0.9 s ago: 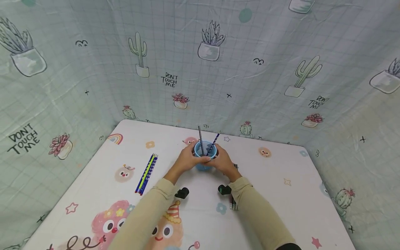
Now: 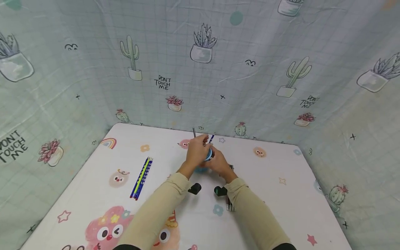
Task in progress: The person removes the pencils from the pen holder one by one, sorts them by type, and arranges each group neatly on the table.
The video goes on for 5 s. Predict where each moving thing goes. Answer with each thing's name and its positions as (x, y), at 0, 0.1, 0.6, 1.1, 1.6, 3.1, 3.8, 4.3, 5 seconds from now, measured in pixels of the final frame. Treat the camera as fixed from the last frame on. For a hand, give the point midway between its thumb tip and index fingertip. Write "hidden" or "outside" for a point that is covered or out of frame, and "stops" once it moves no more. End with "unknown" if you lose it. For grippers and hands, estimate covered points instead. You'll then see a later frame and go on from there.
blue pencil with white spots: (208, 147) (209, 146) (209, 141) (207, 138) (196, 136) (166, 158) (158, 166) (153, 170) (150, 173)
left hand: (209, 140) (211, 140) (213, 133) (211, 128) (198, 124) (170, 145) (161, 154) (156, 159) (152, 164)

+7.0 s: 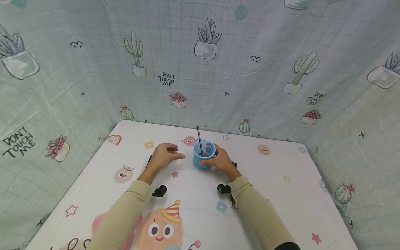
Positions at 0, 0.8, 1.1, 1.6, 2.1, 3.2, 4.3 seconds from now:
black and silver striped pencil: (200, 142) (200, 142) (200, 142) (200, 142) (200, 142) (201, 141) (207, 132)
left hand: (179, 152) (200, 149) stops
right hand: (201, 153) (201, 153) (202, 153) (207, 152) (208, 141) (199, 131) (206, 119)

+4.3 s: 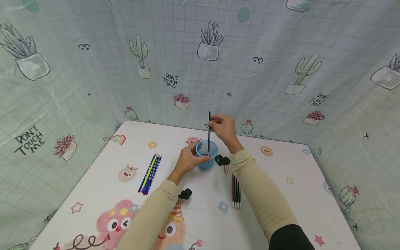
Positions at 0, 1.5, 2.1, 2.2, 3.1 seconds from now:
black and silver striped pencil: (209, 132) (239, 135) (244, 148) (244, 150) (245, 163)
right hand: (209, 120) (240, 123) (244, 134) (244, 136) (244, 150)

